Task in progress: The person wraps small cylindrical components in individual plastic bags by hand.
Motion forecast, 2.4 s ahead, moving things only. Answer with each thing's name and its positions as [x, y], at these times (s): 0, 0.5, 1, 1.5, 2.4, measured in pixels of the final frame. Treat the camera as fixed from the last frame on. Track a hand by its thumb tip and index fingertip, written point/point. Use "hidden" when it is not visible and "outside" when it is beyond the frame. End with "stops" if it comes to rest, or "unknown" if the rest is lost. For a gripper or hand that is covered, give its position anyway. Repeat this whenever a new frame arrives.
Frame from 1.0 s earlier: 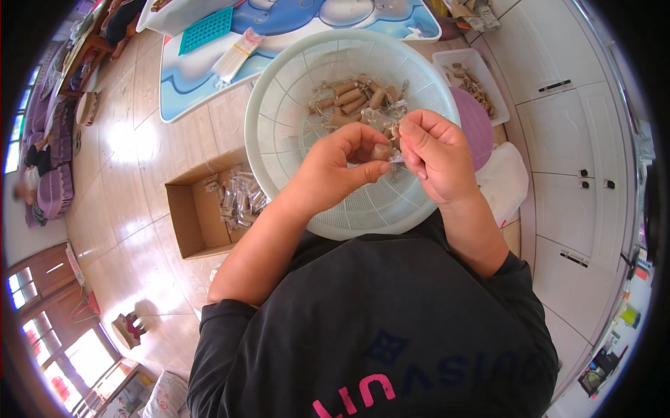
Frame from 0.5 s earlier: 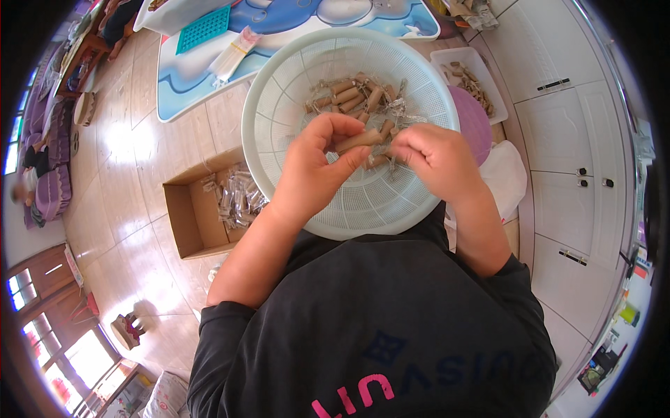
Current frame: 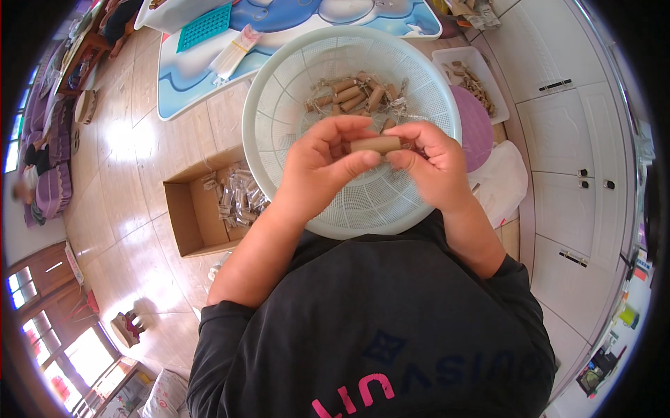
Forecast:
tan cylindrical component with metal clasp: [375, 144] [378, 137] [408, 111] [393, 122] [404, 109]
small clear plastic bag: hidden hidden hidden [232, 55] [349, 130]
left hand: [373, 154]/[370, 130] [360, 141]/[363, 125] [247, 46]/[239, 39] [220, 68]/[208, 68] [334, 145]/[331, 149]
right hand: [389, 154]/[390, 131] [392, 144]/[390, 132] [427, 118]/[422, 112] [409, 128]/[406, 121] [418, 126]/[420, 107]

